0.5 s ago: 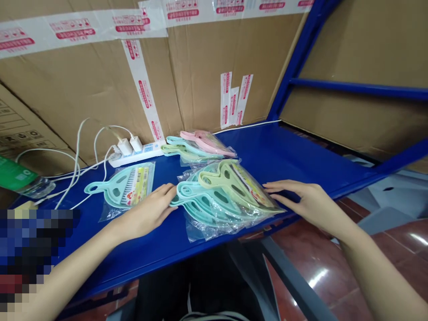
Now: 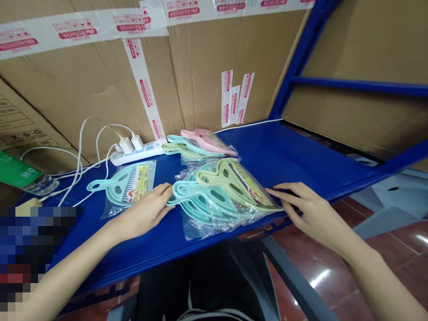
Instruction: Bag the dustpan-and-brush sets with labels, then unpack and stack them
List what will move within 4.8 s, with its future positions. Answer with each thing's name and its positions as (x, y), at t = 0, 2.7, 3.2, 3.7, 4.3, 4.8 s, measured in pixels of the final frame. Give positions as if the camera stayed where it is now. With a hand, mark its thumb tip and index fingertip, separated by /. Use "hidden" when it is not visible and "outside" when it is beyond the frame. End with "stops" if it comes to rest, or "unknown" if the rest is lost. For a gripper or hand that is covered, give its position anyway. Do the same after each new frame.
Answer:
light blue dustpan: (129, 185) (122, 192) (129, 194) (135, 199) (130, 199) (135, 196)
light blue hand brush: (124, 185) (115, 193) (121, 196) (126, 201) (120, 200) (126, 196)
yellow paper label: (140, 182) (144, 185) (149, 187) (152, 194) (151, 195) (156, 192)
clear plastic bag: (131, 190) (125, 195) (132, 198) (139, 203) (143, 201) (145, 199)
light green dustpan: (235, 185) (261, 166) stops
green brush with grey bristles: (231, 184) (276, 170) hidden hidden hidden hidden
clear plastic bag: (244, 188) (282, 172) hidden hidden hidden hidden
pile of bagged blue dustpan sets: (214, 205) (255, 179) stops
left hand: (172, 204)/(178, 197) (88, 194)/(105, 187) (99, 198)/(120, 185) (99, 206)/(125, 187) (97, 201)/(113, 180) (103, 202)/(115, 182)
right hand: (283, 194)/(264, 191) (242, 213)/(222, 205) (231, 190)/(206, 190) (158, 201)/(164, 209) (151, 184)/(159, 183) (152, 187)/(163, 180)

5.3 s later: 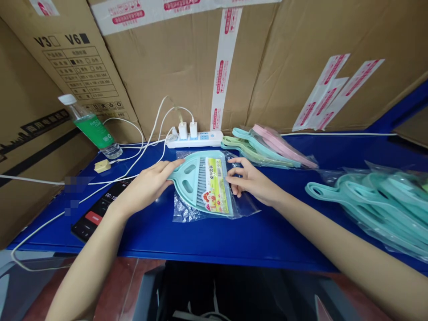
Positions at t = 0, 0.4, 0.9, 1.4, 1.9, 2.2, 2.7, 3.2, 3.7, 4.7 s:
light blue dustpan: (201, 183) (201, 185) (202, 184) (202, 186) (165, 182) (168, 182) (175, 187) (184, 189) (206, 179) (242, 157)
light blue hand brush: (195, 180) (195, 182) (197, 182) (196, 183) (158, 180) (162, 181) (170, 185) (178, 187) (200, 177) (233, 154)
yellow paper label: (215, 185) (215, 188) (219, 187) (223, 189) (219, 164) (218, 167) (222, 168) stops
clear plastic bag: (211, 189) (211, 191) (213, 191) (212, 192) (174, 189) (179, 188) (185, 194) (192, 195) (214, 184) (164, 172)
pile of pink, blue and green dustpan sets: (269, 147) (269, 147) (269, 147) (269, 147) (269, 147) (269, 147) (286, 146) (306, 146) (318, 145) (318, 145)
left hand: (170, 179)/(183, 162) (170, 180)/(184, 164) (171, 180)/(184, 164) (171, 179)/(184, 161) (134, 174)/(143, 163) (138, 180)/(146, 166) (152, 181)/(162, 164) (155, 182)/(166, 161) (176, 177)/(183, 157) (116, 178)/(133, 176)
right hand: (222, 178)/(227, 165) (218, 177)/(225, 185) (230, 169)/(231, 174) (215, 183)/(229, 173) (222, 159)/(206, 149) (220, 154)/(214, 155) (243, 150)/(236, 153) (245, 151)/(244, 145) (220, 171)/(220, 174) (250, 148)/(245, 148)

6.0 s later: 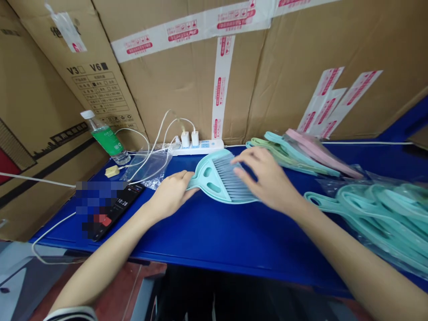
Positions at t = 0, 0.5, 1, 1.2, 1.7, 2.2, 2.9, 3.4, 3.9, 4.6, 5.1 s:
light blue dustpan: (224, 177) (209, 168) (190, 167) (195, 177) (226, 193) (228, 191) (242, 159) (245, 150) stops
light blue hand brush: (217, 177) (218, 185) (242, 161) (243, 161) (255, 157) (268, 150) (272, 144) (267, 151) (264, 182) (262, 187) (261, 187)
left hand: (198, 186)/(195, 181) (194, 192)/(194, 184) (169, 175)/(164, 172) (171, 180)/(167, 176) (197, 195)/(195, 190) (199, 193)/(197, 188) (217, 155)/(220, 150) (228, 146)/(227, 140) (221, 157)/(221, 155) (140, 184)/(143, 184) (146, 185)/(141, 181)
right hand: (230, 171)/(226, 168) (214, 200)/(229, 204) (237, 170)/(239, 174) (237, 166)/(241, 173) (247, 157)/(250, 164) (260, 151)/(258, 156) (269, 148)/(265, 153) (267, 152)/(263, 159) (263, 192)/(264, 195) (257, 190)/(261, 189) (256, 188)/(260, 188)

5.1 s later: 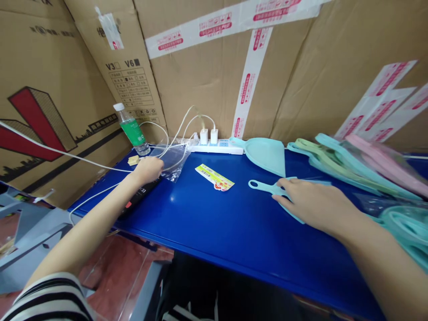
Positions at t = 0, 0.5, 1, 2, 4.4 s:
light blue hand brush: (282, 192) (283, 191) (282, 191) (283, 192) (295, 201)
black smartphone: (137, 197) (137, 197) (137, 197) (144, 190) (138, 192)
left hand: (163, 175)/(159, 171) (157, 168)/(154, 162) (153, 169)/(151, 168) (158, 181)/(146, 175) (336, 248)/(345, 220)
right hand: (277, 192)/(280, 192) (278, 192)/(280, 193) (276, 192)/(280, 193) (280, 192)/(279, 191) outside

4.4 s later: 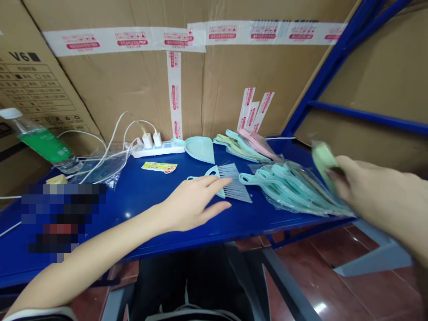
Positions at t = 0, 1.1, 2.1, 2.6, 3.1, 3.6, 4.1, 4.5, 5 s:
light green dustpan: (326, 165) (154, 213) (159, 227) (153, 229) (146, 230) (149, 229) (123, 229) (122, 224) (154, 201)
green brush with grey bristles: (325, 162) (150, 216) (153, 232) (146, 235) (140, 237) (143, 233) (119, 234) (117, 229) (148, 205)
yellow paper label: hidden (166, 206) (171, 226) (165, 230) (159, 230) (165, 226) (159, 167) (149, 167) (149, 167)
clear plastic bag: (326, 160) (151, 217) (155, 230) (150, 229) (143, 234) (146, 229) (133, 225) (129, 222) (141, 210)
left hand: (227, 200)/(232, 183) (124, 235)/(136, 217) (119, 254)/(131, 231) (106, 263)/(118, 233) (102, 262)/(111, 234) (102, 259)/(113, 231) (67, 267)/(83, 244) (74, 255)/(90, 234) (116, 217)/(120, 217)
right hand: (315, 175)/(320, 183) (191, 215)/(195, 220) (190, 204)/(195, 218) (189, 202)/(181, 204) (172, 210)/(175, 221) (166, 221)/(153, 195) (150, 164)/(152, 161) (145, 177)/(143, 181) (164, 179)/(178, 192)

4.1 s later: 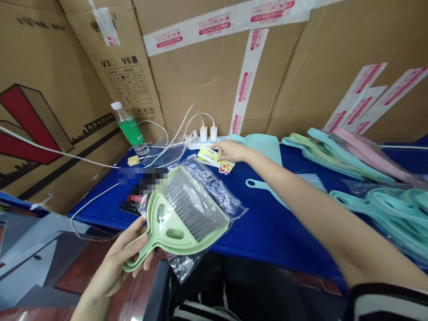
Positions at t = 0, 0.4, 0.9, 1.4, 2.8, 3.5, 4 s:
light green dustpan: (186, 212) (186, 207) (228, 196) (244, 198) (258, 166) (250, 172) (288, 166)
green brush with grey bristles: (182, 215) (182, 210) (221, 198) (236, 197) (252, 165) (247, 172) (288, 168)
clear plastic bag: (195, 211) (193, 208) (225, 204) (244, 206) hidden (167, 144) (167, 144)
left hand: (151, 231)/(154, 213) (156, 222)/(159, 207) (193, 202)/(189, 201) (209, 177)/(197, 195) unknown
right hand: (208, 154)/(209, 151) (213, 167)/(210, 170) (244, 174)/(252, 192) (255, 183)/(252, 188) (274, 160)/(269, 163) (246, 196)/(249, 194) (266, 195)/(290, 206)

